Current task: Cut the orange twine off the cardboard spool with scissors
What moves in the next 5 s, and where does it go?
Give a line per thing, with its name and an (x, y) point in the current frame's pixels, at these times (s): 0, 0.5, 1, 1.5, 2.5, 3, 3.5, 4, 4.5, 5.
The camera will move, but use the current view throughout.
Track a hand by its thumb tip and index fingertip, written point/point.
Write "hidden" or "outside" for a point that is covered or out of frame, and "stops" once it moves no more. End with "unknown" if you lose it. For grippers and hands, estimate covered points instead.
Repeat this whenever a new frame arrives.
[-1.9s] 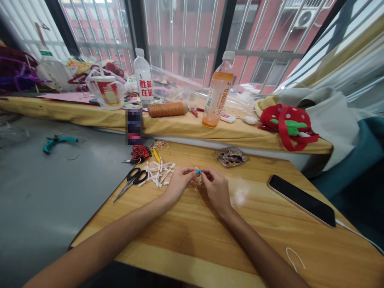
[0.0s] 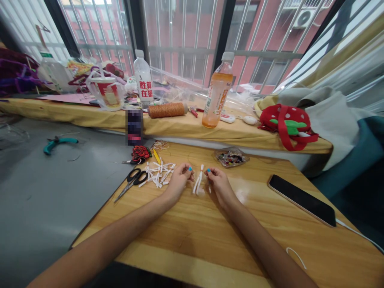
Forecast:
tied bundle of white strips: (199, 179) (196, 181) (194, 182) (200, 183) (200, 188) (208, 184) (205, 188) (198, 186) (204, 189) (202, 183)
left hand: (194, 169)/(192, 171) (195, 167)/(192, 167) (195, 168)/(193, 168) (200, 169)/(198, 171) (197, 167)/(195, 167) (199, 177)/(201, 180) (200, 172)/(198, 173) (198, 171)/(196, 170) (200, 171)/(195, 175) (196, 168)/(194, 170)
right hand: (205, 171)/(206, 173) (203, 170)/(202, 172) (198, 171)/(199, 182) (204, 170)/(210, 180) (198, 171)/(197, 181) (203, 168)/(203, 180) (199, 171)/(200, 182) (200, 169)/(200, 182) (197, 172)/(198, 183) (205, 166)/(207, 178)

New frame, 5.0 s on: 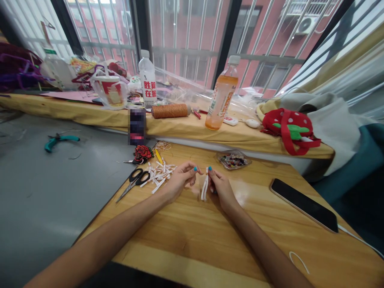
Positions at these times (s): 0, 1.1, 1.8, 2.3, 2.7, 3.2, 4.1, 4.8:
tied bundle of white strips: (205, 185) (201, 178) (196, 181) (202, 174) (206, 175) (206, 178) (209, 174) (193, 176)
left hand: (200, 170)/(198, 171) (199, 170)/(195, 169) (197, 173)/(195, 176) (198, 171)/(195, 172) (200, 172)/(196, 170) (202, 175)/(197, 172) (204, 167)/(204, 162) (183, 168)/(182, 173)
right hand: (208, 168)/(210, 180) (209, 168)/(210, 181) (196, 185)/(193, 173) (204, 174)/(203, 179) (205, 171)/(205, 175) (205, 174)/(207, 177) (212, 167)/(212, 175) (197, 175)/(192, 172)

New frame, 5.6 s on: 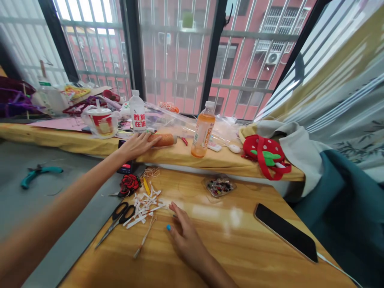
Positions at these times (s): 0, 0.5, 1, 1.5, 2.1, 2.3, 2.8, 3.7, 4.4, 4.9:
orange twine spool: (162, 140) (201, 224) hidden hidden (203, 250) (200, 245) (194, 238) (197, 228) stops
black-handled scissors: (116, 222) (116, 222) (111, 226) (89, 207) (215, 187) (226, 215) (210, 222) (214, 237) (212, 243) (212, 254)
left hand: (148, 144)/(160, 138) (175, 235)/(189, 216) unknown
right hand: (171, 228)/(171, 203) (271, 187)/(271, 170) (119, 215)/(120, 222) (98, 197)/(101, 200) (201, 192)/(205, 188) (214, 212)/(212, 209) (205, 232)/(201, 213) (226, 242)/(224, 231) (219, 245)/(225, 247) (221, 258)/(227, 258)

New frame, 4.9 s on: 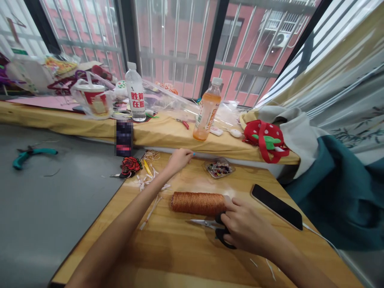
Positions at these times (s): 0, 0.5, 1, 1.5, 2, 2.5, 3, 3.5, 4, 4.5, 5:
orange twine spool: (199, 203) (199, 203) (199, 203) (206, 207) (203, 210) (206, 203) (207, 202) (196, 205) (195, 206) (182, 210) (182, 210)
black-handled scissors: (215, 226) (221, 253) (222, 264) (223, 264) (226, 210) (221, 192) (222, 192) (211, 196) (204, 200) (193, 207) (189, 209)
cut piece of orange twine: (193, 163) (192, 168) (190, 173) (190, 173) (190, 173) (190, 173) (190, 173) hidden hidden hidden hidden
left hand: (193, 155)/(193, 162) (202, 183)/(199, 183) (190, 224)/(194, 222) (192, 209)/(198, 193) (196, 198)/(199, 195) (190, 211)/(199, 203) (190, 207)/(194, 211) (210, 170)/(205, 172) (234, 145)/(226, 149) (239, 140)/(231, 146) (223, 121)/(223, 123)
right hand: (223, 229)/(228, 229) (234, 260)/(236, 257) (235, 270)/(237, 267) (237, 270)/(238, 267) (218, 218)/(218, 202) (214, 197)/(215, 191) (212, 193)/(214, 191) (207, 205)/(204, 189) (215, 207)/(208, 199) (207, 213)/(203, 203) (200, 217)/(197, 204)

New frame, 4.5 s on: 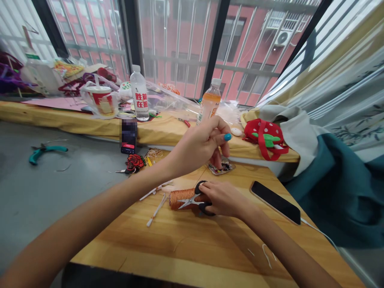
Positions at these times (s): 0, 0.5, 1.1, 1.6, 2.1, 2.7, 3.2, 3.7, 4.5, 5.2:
black-handled scissors: (194, 200) (190, 202) (191, 203) (190, 202) (189, 204) (188, 205) (186, 208) (188, 210) (191, 227) (204, 238)
cut piece of orange twine: hidden hidden hidden hidden hidden hidden hidden (179, 160) (194, 151) (189, 162)
left hand: (234, 134)/(227, 139) (220, 117)/(220, 119) (204, 112)/(206, 113) (203, 108)/(205, 108) (206, 107)/(210, 106) (204, 101)/(206, 101) (208, 98)/(206, 103) (207, 82)/(205, 87) (199, 131)/(204, 132) (193, 165)/(195, 164)
right hand: (207, 206)/(203, 197) (201, 209)/(198, 198) (199, 204)/(201, 197) (199, 206)/(201, 196) (198, 207)/(202, 199) (197, 209)/(202, 203) (197, 214)/(199, 203) (198, 218)/(204, 206) (200, 235)/(205, 223) (217, 245)/(219, 236)

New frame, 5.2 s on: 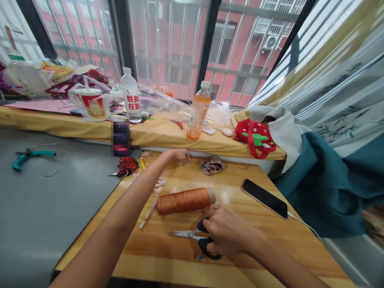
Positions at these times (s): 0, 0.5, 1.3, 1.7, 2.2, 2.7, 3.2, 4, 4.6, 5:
orange twine spool: (186, 201) (186, 201) (183, 196) (184, 194) (184, 192) (183, 190) (187, 194) (187, 200) (190, 200) (188, 197)
black-handled scissors: (196, 235) (198, 234) (211, 199) (201, 196) (200, 190) (201, 185) (205, 184) (202, 190) (192, 196) (187, 193)
cut piece of orange twine: (182, 162) (184, 159) (176, 169) (176, 169) (176, 169) (176, 169) (176, 169) (176, 169) hidden hidden
left hand: (186, 165)/(188, 164) (188, 155)/(187, 158) (160, 209)/(167, 201) (164, 208)/(166, 205) (164, 205)/(175, 203) (161, 204)/(174, 212) (163, 212)/(174, 218) (171, 199)/(178, 202) (175, 180)/(181, 185) (178, 179)/(185, 184)
right hand: (208, 241)/(211, 233) (211, 241)/(213, 234) (207, 209)/(204, 188) (205, 201)/(201, 184) (209, 194)/(200, 181) (206, 189)/(198, 179) (204, 192)/(199, 185) (206, 196)/(198, 186) (201, 203)/(199, 199) (197, 197)/(196, 193)

